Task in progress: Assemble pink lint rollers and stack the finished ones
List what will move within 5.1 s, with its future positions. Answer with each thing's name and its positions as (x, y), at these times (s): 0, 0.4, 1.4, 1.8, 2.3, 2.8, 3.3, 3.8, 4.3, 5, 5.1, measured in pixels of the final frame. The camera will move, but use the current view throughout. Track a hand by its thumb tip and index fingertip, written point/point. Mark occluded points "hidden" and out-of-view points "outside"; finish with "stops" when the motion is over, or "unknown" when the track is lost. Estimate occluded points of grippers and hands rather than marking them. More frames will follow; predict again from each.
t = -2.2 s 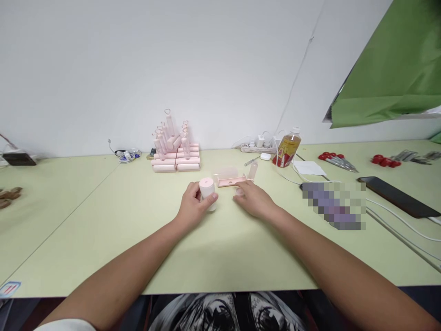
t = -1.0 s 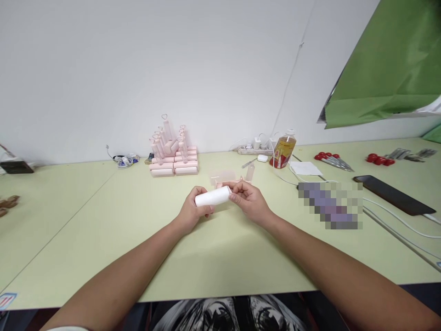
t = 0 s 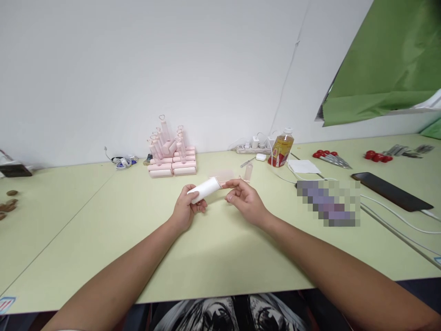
white adhesive roll: (204, 190) (208, 190) (199, 196) (197, 195) (200, 197) (200, 197) (202, 199) (203, 199) (210, 205) (217, 208) (217, 208)
pink roller frame: (229, 184) (229, 184) (224, 187) (224, 190) (222, 191) (221, 195) (220, 208) (220, 218) (221, 216) (224, 212) (225, 211)
left hand: (200, 192)/(195, 190) (204, 193)/(199, 186) (197, 186)/(196, 178) (194, 185)/(194, 179) (196, 186)/(196, 180) (197, 187)/(197, 181) (199, 188)/(199, 182) (202, 188)/(202, 184) (210, 194)/(211, 188) (215, 210)/(226, 198) (215, 211)/(226, 195)
right hand: (227, 196)/(226, 187) (249, 176)/(247, 171) (240, 181)/(240, 181) (220, 202)/(215, 192) (238, 191)/(234, 191) (236, 190)/(235, 194) (230, 196)/(225, 193) (222, 198)/(225, 202) (222, 191)/(224, 200) (222, 199)/(222, 205) (222, 202)/(226, 206)

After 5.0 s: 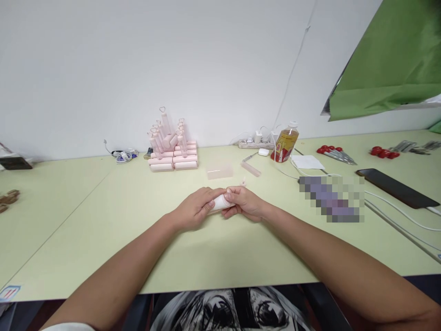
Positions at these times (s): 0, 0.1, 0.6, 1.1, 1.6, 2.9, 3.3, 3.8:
white adhesive roll: (218, 202) (219, 203) (215, 205) (215, 205) (214, 202) (203, 190) (197, 197) (196, 196)
pink roller frame: (227, 207) (227, 206) (230, 203) (229, 203) (228, 201) (212, 186) (206, 197) (205, 196)
left hand: (216, 205)/(228, 192) (217, 205)/(228, 190) (226, 221)/(224, 203) (225, 223)/(223, 201) (225, 216)/(219, 199) (214, 193)/(204, 190) (206, 184)/(200, 184) (203, 182)/(202, 181)
right hand: (224, 194)/(224, 200) (224, 197)/(227, 201) (219, 213)/(231, 210) (218, 212)/(232, 212) (219, 210)/(228, 206) (238, 181)/(236, 174) (240, 182)/(239, 177) (250, 176)/(249, 177)

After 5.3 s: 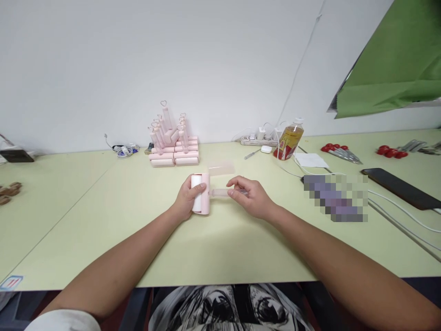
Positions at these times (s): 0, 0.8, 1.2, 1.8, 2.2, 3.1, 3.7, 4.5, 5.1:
white adhesive roll: (197, 193) (198, 195) (197, 192) (192, 188) (194, 191) (195, 192) (197, 193) (191, 189) (188, 186)
pink roller frame: (205, 193) (206, 196) (206, 193) (201, 187) (203, 190) (204, 191) (207, 193) (201, 186) (197, 185)
translucent pink handle tube: (225, 192) (224, 199) (228, 193) (219, 184) (222, 190) (225, 192) (226, 191) (215, 182) (211, 179)
pink heart-shaped end cap: (244, 181) (244, 181) (243, 181) (241, 180) (245, 188) (247, 191) (250, 192) (243, 175) (237, 171)
translucent roller cover: (221, 168) (221, 168) (221, 168) (221, 168) (221, 168) (221, 168) (221, 168) (222, 169) (233, 171)
left hand: (207, 184)/(202, 180) (210, 187)/(205, 181) (213, 187)/(204, 176) (204, 179)/(197, 175) (207, 183)/(200, 178) (209, 184)/(201, 179) (212, 184)/(202, 179) (203, 179)/(197, 174) (200, 176)/(193, 175)
right hand: (228, 192)/(228, 190) (223, 201)/(215, 199) (241, 178)/(230, 180) (237, 177)/(239, 179) (235, 188)/(237, 185) (241, 179)/(229, 181) (245, 188)/(242, 183) (230, 168)/(229, 162) (231, 164)/(230, 163)

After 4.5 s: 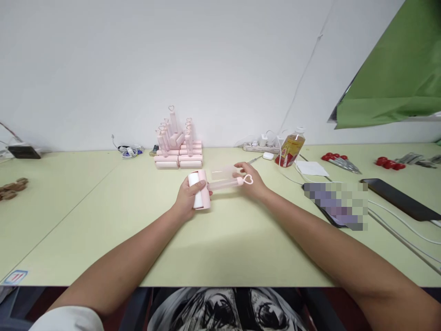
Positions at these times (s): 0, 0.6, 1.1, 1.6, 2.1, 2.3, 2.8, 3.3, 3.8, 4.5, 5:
white adhesive roll: (195, 190) (192, 187) (196, 189) (189, 179) (180, 174) (186, 168) (218, 183) (219, 185) (222, 188) (223, 188) (227, 191)
pink roller frame: (205, 188) (201, 186) (205, 190) (198, 180) (191, 174) (197, 176) (209, 180) (210, 183) (212, 186) (213, 188) (219, 190)
translucent pink handle tube: (223, 184) (220, 181) (224, 187) (218, 176) (212, 172) (207, 175) (193, 179) (191, 180) (193, 184) (193, 188) (198, 190)
pink heart-shaped end cap: (246, 179) (241, 175) (246, 183) (241, 173) (228, 173) (214, 177) (185, 177) (183, 179) (179, 182) (178, 188) (184, 190)
translucent roller cover: (225, 173) (235, 175) (250, 175) (247, 176) (248, 173) (251, 170) (239, 180) (229, 186) (227, 188) stops
left hand: (208, 181)/(201, 176) (204, 178)/(197, 177) (199, 184)/(203, 175) (188, 171)/(198, 168) (177, 167)/(192, 160) (183, 164)/(190, 159) (213, 190)/(206, 169) (214, 190)/(206, 171) (214, 192)/(210, 175) (216, 192)/(210, 178) (218, 195)/(217, 179)
right hand: (233, 172)/(232, 166) (234, 168)/(233, 167) (250, 169)/(247, 169) (251, 168)/(246, 169) (253, 166)/(249, 168) (251, 167)/(250, 167) (237, 178)/(239, 167) (226, 190)/(230, 172) (224, 191)/(229, 175) (227, 185)/(230, 176) (224, 186)/(225, 179)

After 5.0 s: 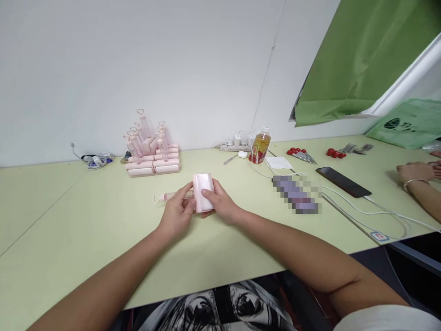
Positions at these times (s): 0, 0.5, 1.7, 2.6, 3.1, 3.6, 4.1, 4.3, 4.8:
white adhesive roll: (204, 193) (215, 186) (154, 155) stops
pink roller frame: (196, 193) (207, 180) (152, 150) (148, 153) stops
translucent pink handle tube: (176, 196) (190, 177) (145, 140) hidden hidden hidden hidden hidden hidden
pink heart-shaped end cap: (160, 198) (170, 172) hidden hidden hidden hidden hidden hidden hidden
translucent roller cover: (205, 192) (217, 186) (156, 156) stops
left hand: (196, 198)/(194, 182) (189, 186)/(184, 179) (152, 134)/(144, 125) (185, 202)/(184, 191) (185, 203)/(185, 201) (183, 201)/(186, 197) (182, 202)/(184, 197) (182, 202)/(184, 197) (181, 206)/(184, 197)
right hand: (201, 189)/(202, 182) (217, 178)/(204, 184) (198, 196)/(193, 195) (217, 189)/(215, 183) (218, 191)/(217, 189) (217, 193)/(214, 191) (216, 194)/(212, 190) (217, 195)/(212, 191) (219, 201)/(213, 193)

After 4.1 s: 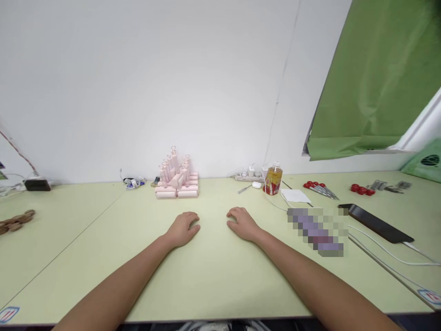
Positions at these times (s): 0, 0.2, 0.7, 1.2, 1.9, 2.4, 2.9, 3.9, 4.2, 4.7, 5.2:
white adhesive roll: (178, 182) (178, 182) (178, 182) (178, 182) (179, 180) (174, 200) (214, 207) (214, 204) (211, 208) (209, 209) (216, 218)
pink roller frame: (175, 179) (175, 179) (175, 179) (175, 179) (176, 176) (182, 197) (221, 207) (221, 205) (219, 208) (212, 217) (218, 227)
translucent pink handle tube: hidden hidden hidden hidden hidden (197, 190) (237, 207) (236, 206) (234, 209) (219, 237) (221, 251)
pink heart-shaped end cap: hidden hidden hidden hidden hidden (214, 181) (259, 208) (259, 210) (255, 212) (226, 263) (225, 282)
translucent roller cover: (178, 183) (178, 183) (178, 183) (178, 183) (179, 180) (172, 201) (184, 218) (194, 207) (195, 204) stops
left hand: (198, 225)/(200, 221) (198, 225)/(199, 220) (196, 228)/(199, 220) (197, 227)/(199, 220) (178, 183)/(169, 177) (164, 187)/(155, 184) (190, 201)/(180, 197) (190, 210)/(187, 205) (189, 204)/(188, 201) (204, 211)/(206, 212) (213, 221)/(212, 219)
right hand: (229, 221)/(226, 216) (231, 222)/(227, 217) (232, 228)/(227, 220) (232, 228)/(228, 220) (231, 229)/(226, 220) (226, 219)/(224, 205) (240, 202)/(235, 204) (242, 200)/(234, 203) (239, 203)/(232, 206) (230, 213)/(229, 210) (228, 223)/(231, 216)

